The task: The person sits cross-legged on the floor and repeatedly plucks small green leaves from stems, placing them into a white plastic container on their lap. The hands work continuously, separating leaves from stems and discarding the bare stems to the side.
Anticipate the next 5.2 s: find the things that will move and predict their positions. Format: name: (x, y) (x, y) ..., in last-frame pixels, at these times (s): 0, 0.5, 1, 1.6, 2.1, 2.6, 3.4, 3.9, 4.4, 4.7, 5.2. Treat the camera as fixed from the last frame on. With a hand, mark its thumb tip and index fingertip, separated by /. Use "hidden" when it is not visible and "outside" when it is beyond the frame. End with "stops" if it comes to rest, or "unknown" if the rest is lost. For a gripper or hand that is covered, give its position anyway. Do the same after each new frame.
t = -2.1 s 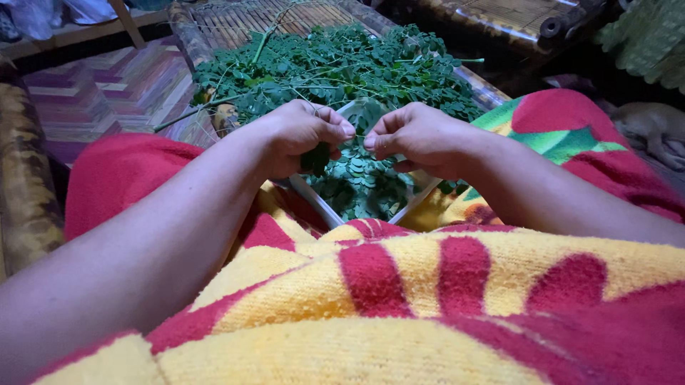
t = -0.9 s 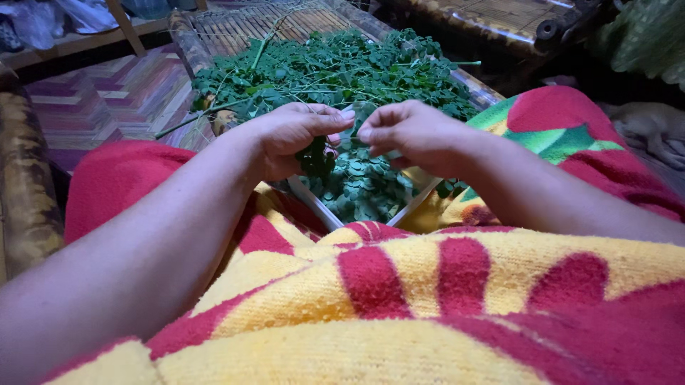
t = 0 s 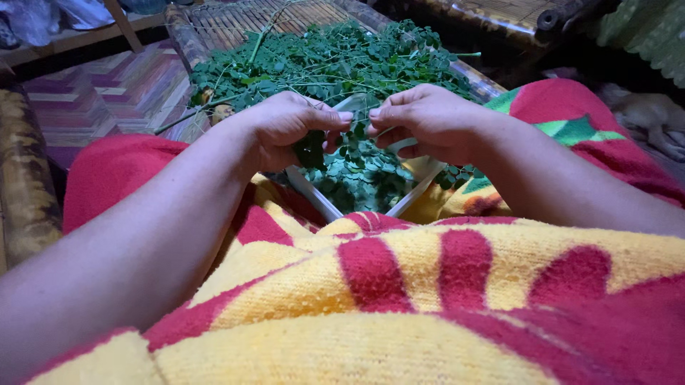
left hand: (351, 118)/(343, 129) (344, 116)/(338, 124) (351, 121)/(344, 129) (347, 118)/(337, 127) (349, 121)/(336, 129) (350, 122)/(331, 143) (347, 126)/(329, 147) (344, 124)/(336, 136) (345, 123)/(335, 134) (341, 116)/(331, 131) (339, 115)/(333, 128)
right hand: (372, 113)/(376, 126) (368, 114)/(373, 100) (353, 129)/(357, 140) (368, 126)/(366, 130) (358, 133)/(362, 138) (360, 131)/(364, 139) (360, 142)/(366, 149) (362, 142)/(363, 148) (363, 138)/(366, 145) (368, 138)/(371, 146) (369, 134)/(365, 138)

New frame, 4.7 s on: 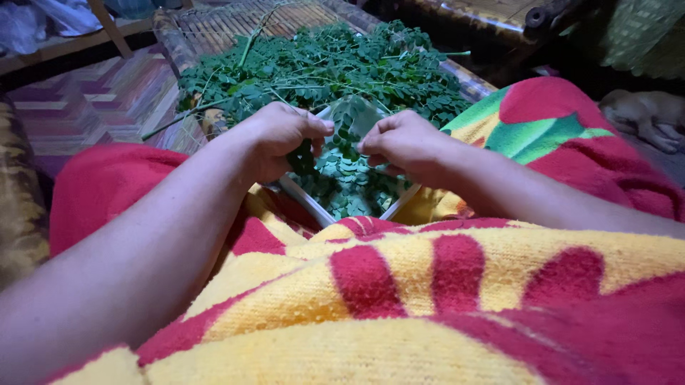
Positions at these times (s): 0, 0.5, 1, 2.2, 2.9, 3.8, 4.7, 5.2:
right hand: (358, 145)/(361, 153) (359, 141)/(356, 145) (349, 140)/(352, 145) (367, 154)/(366, 154) (360, 167)/(354, 154) (349, 164)/(351, 163) (351, 175)/(362, 176) (343, 156)/(348, 162)

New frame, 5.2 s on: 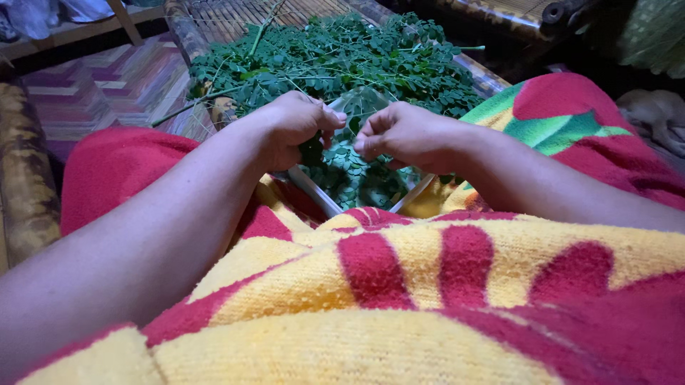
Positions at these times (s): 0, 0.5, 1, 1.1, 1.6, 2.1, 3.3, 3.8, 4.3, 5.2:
left hand: (345, 115)/(335, 131) (346, 114)/(342, 125) (340, 96)/(336, 121) (340, 93)/(334, 117) (340, 105)/(336, 113) (346, 112)/(344, 120) (345, 113)/(339, 122) (346, 114)/(336, 122) (346, 115)/(339, 123) (347, 116)/(344, 125)
right hand: (353, 147)/(358, 153) (354, 149)/(356, 154) (367, 121)/(370, 129) (373, 113)/(377, 119) (377, 107)/(376, 114) (355, 122)/(354, 126) (371, 127)/(365, 127) (372, 131)/(374, 138) (372, 126)/(367, 133) (354, 127)/(355, 133)

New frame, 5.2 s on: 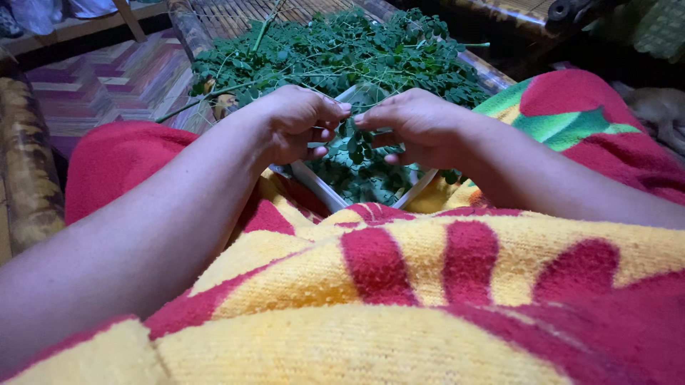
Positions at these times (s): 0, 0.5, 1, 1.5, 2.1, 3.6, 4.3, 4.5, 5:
left hand: (351, 109)/(348, 118) (350, 108)/(340, 117) (352, 114)/(351, 111) (351, 116)/(347, 111) (361, 119)/(355, 124) (354, 97)/(354, 113) (354, 106)/(342, 122) stops
right hand: (358, 120)/(359, 126) (377, 115)/(372, 122) (370, 130)/(370, 137) (374, 129)/(376, 131) (373, 123)/(371, 128) (352, 138)/(355, 140) (375, 128)/(373, 134) (378, 129)/(379, 137) (364, 131)/(364, 136)

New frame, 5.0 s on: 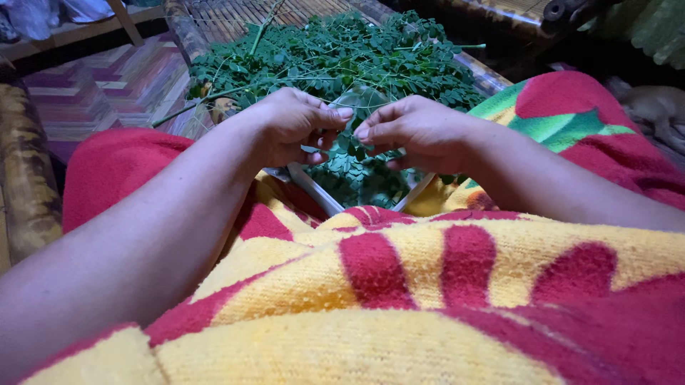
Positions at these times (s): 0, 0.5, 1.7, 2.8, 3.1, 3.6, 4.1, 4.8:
left hand: (353, 112)/(338, 129) (352, 122)/(338, 130) (342, 121)/(337, 125) stops
right hand: (360, 135)/(361, 139) (368, 130)/(366, 133) (377, 126)/(378, 130) (378, 134)/(382, 142) (382, 145)/(371, 136) (382, 148)/(388, 156) (367, 149)/(368, 149) (359, 149)/(366, 153)

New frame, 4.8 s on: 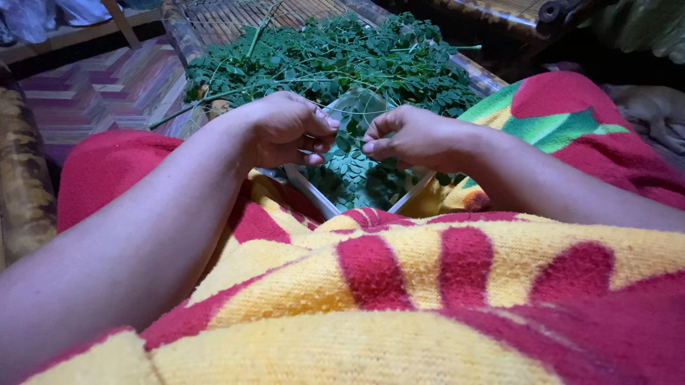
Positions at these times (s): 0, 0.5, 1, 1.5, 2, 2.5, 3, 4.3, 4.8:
left hand: (340, 124)/(331, 128) (344, 122)/(334, 129) (343, 121)/(333, 127) (341, 120)/(332, 127) (341, 121)/(333, 126) (342, 125)/(333, 130) (342, 107)/(338, 118) (341, 106)/(334, 118) (345, 110)/(336, 120)
right hand: (357, 151)/(364, 155) (354, 136)/(358, 140) (358, 146)/(357, 144) (363, 154)/(362, 149) (369, 154)/(376, 157) (346, 138)/(351, 148) (372, 111)/(371, 118) (364, 134)/(364, 143) (365, 133)/(364, 141)

